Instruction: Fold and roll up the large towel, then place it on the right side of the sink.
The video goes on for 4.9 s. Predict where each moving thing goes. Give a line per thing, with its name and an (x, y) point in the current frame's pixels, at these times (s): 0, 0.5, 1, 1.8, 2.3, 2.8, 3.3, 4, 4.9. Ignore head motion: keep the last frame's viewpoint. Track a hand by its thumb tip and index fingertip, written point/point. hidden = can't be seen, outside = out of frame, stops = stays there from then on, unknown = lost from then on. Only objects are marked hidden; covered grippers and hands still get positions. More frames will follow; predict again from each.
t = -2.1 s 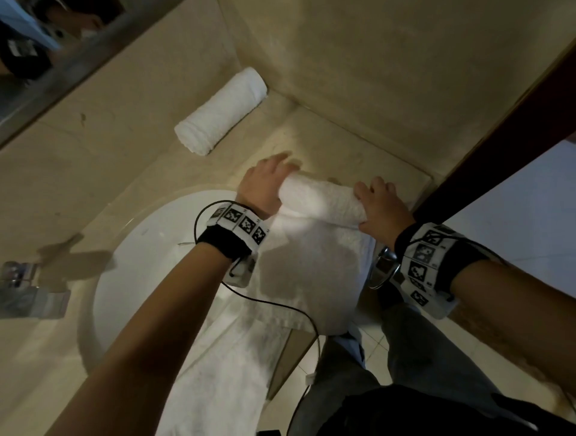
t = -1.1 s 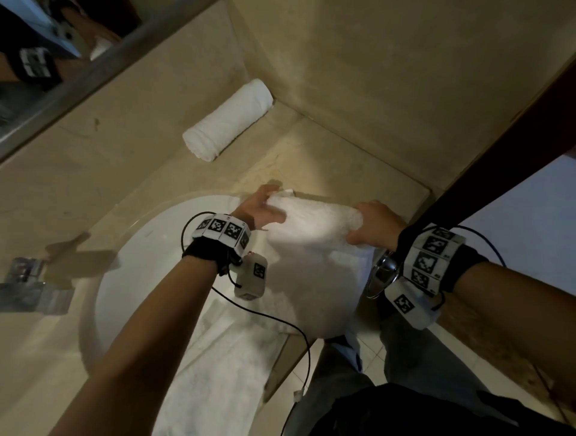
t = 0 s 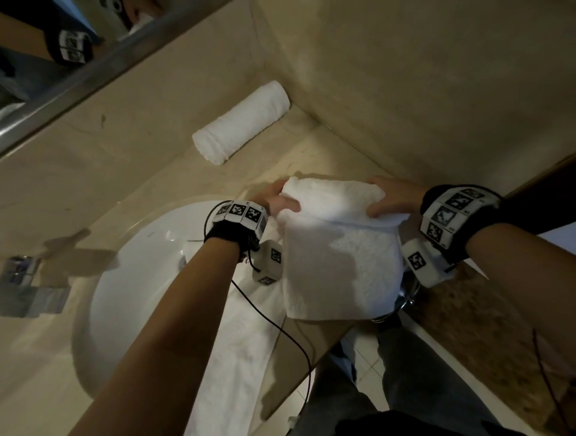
thick white terry towel: (338, 238) (333, 188) (339, 209) (332, 238) (348, 229) (350, 239) (350, 249) (351, 265) (335, 239)
left hand: (297, 205)/(292, 176) (279, 158)/(280, 145) (279, 232)/(259, 217) (264, 283)/(259, 287) (314, 173)/(299, 164) (314, 220)/(306, 195) (311, 250)/(301, 217) (316, 272)/(311, 242) (291, 216)/(284, 210)
right hand: (364, 212)/(366, 189) (364, 162)/(366, 172) (358, 185)/(380, 173) (356, 207)/(367, 200) (372, 203)/(376, 179) (389, 229)/(386, 206) (382, 235)/(390, 212) (392, 266)/(375, 218) (384, 192)/(381, 198)

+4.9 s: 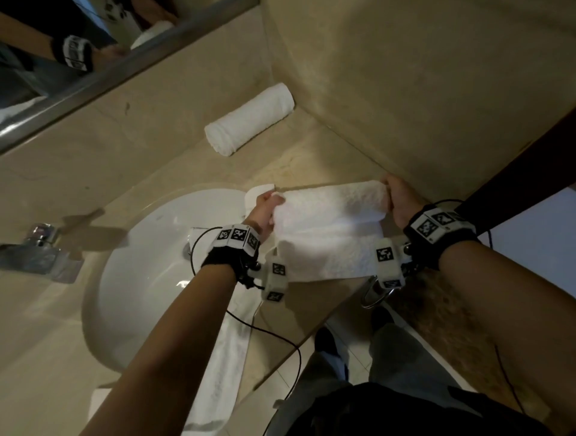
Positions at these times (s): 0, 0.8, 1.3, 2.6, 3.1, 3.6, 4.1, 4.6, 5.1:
thick white terry towel: (330, 223) (325, 219) (326, 215) (320, 212) (319, 224) (321, 228) (322, 219) (330, 221) (327, 230)
left hand: (291, 199)/(285, 197) (277, 191)/(274, 200) (277, 189)/(275, 196) (274, 177)/(273, 179) (275, 212)/(277, 189) (300, 240)/(283, 196) (290, 240)/(278, 238) (284, 231)/(294, 226) (277, 230)/(278, 228)
right hand: (376, 182)/(373, 186) (368, 188)/(368, 194) (378, 190)/(379, 192) (354, 188)/(358, 171) (361, 223)/(364, 213) (316, 239)/(307, 199) (293, 219)/(294, 185) (290, 213)/(299, 179) (290, 222)/(294, 196)

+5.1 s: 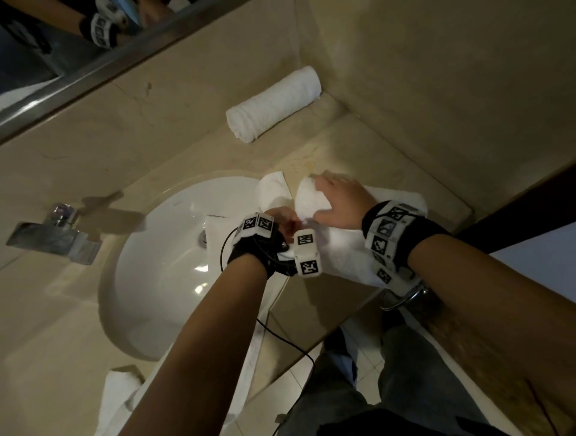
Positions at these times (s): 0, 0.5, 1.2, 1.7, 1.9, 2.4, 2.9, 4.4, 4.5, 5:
thick white terry towel: (351, 227) (351, 235) (344, 236) (339, 225) (336, 223) (346, 231) (348, 238) (303, 132) (301, 127) (296, 122)
left hand: (297, 224)/(299, 221) (312, 193)/(310, 202) (310, 207)/(298, 207) (294, 233)/(303, 208) (297, 237)/(299, 199) (307, 250)/(303, 215) (307, 249)/(302, 219) (277, 146)/(265, 155) (277, 143)/(264, 152) (242, 117)/(245, 123)
right hand: (312, 215)/(317, 188) (317, 227)/(318, 203) (369, 254)/(370, 213) (389, 254)/(371, 200) (390, 252)/(370, 205) (377, 241)/(382, 203) (393, 257)/(388, 216) (339, 125)/(338, 116) (331, 117)/(334, 106) (330, 101)/(327, 80)

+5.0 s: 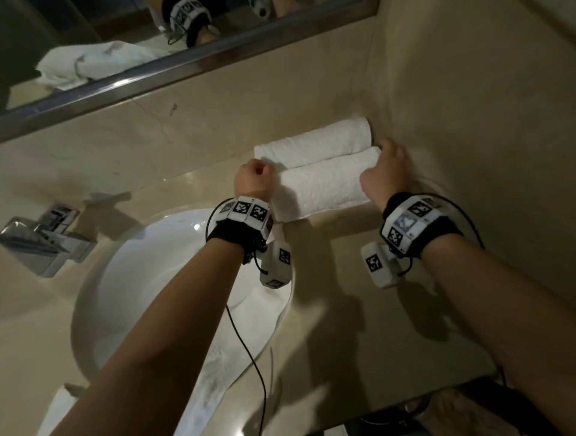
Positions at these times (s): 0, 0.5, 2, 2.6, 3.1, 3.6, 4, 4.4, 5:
slimmer rolled white towel: (314, 144) (311, 145) (306, 142) (302, 140) (301, 142) (303, 143) (303, 143) (307, 143) (316, 142)
left hand: (267, 164)/(270, 168) (270, 155)/(271, 163) (265, 157)/(263, 156) (264, 152)/(264, 152) (264, 160)/(263, 160) (260, 144)/(261, 148) (255, 157)/(257, 155) (273, 148)/(258, 157) (266, 137)/(260, 127)
right hand: (373, 174)/(380, 144) (324, 149)/(316, 131) (323, 146)/(317, 121) (317, 134)/(312, 119) (318, 132)/(314, 116) (318, 137)/(313, 118) (317, 139)/(313, 117) (347, 132)/(357, 121) (362, 137)/(368, 116)

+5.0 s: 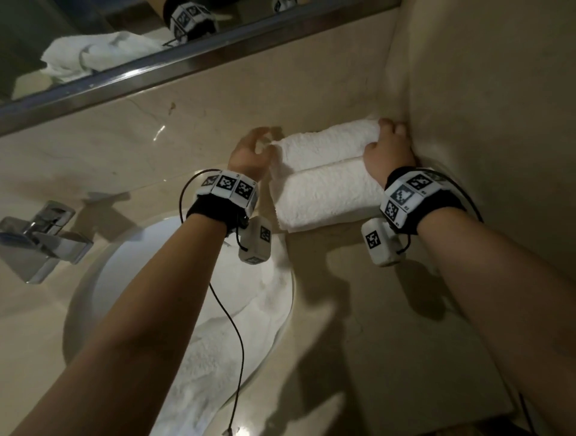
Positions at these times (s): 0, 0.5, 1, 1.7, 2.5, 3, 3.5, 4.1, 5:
thick white terry towel: (331, 193) (336, 192) (336, 208) (340, 218) (370, 256) (390, 285) (433, 347) stops
slimmer rolled white towel: (326, 145) (330, 142) (327, 151) (327, 151) (327, 151) (327, 151) (327, 149) (335, 145) (311, 268)
left hand: (271, 140)/(266, 128) (265, 141)/(247, 135) (287, 205)/(278, 197) (290, 211)/(298, 212) (300, 231)/(297, 223) (292, 233)/(287, 224) (271, 169)/(266, 168) (297, 169)/(294, 133) (290, 369)/(283, 295)
right hand: (376, 142)/(383, 119) (386, 155)/(378, 146) (387, 200)/(390, 184) (406, 202)/(399, 176) (413, 222)/(414, 194) (420, 211)/(416, 185) (385, 151)/(388, 142) (372, 147)/(376, 146) (354, 227)/(351, 212)

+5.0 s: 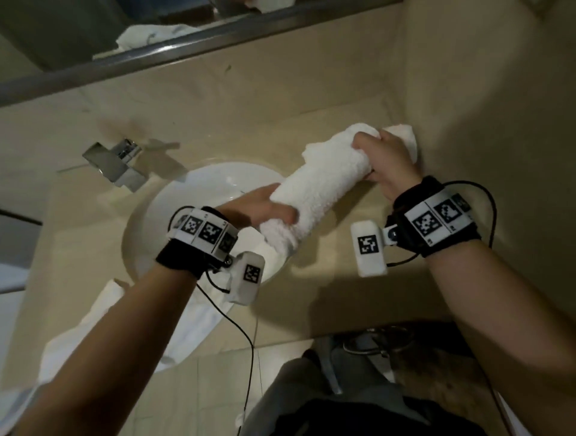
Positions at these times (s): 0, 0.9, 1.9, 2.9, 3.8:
slimmer rolled white towel: (321, 184) (358, 249) (352, 264) (344, 272) (341, 270)
left hand: (303, 222)/(300, 193) (364, 277)/(347, 248) (364, 226)/(351, 225) (307, 226)/(304, 226) (312, 234)/(316, 218)
right hand: (354, 140)/(354, 133) (377, 258)/(381, 239) (375, 210)/(355, 219) (329, 219)/(330, 217) (355, 313)/(355, 299)

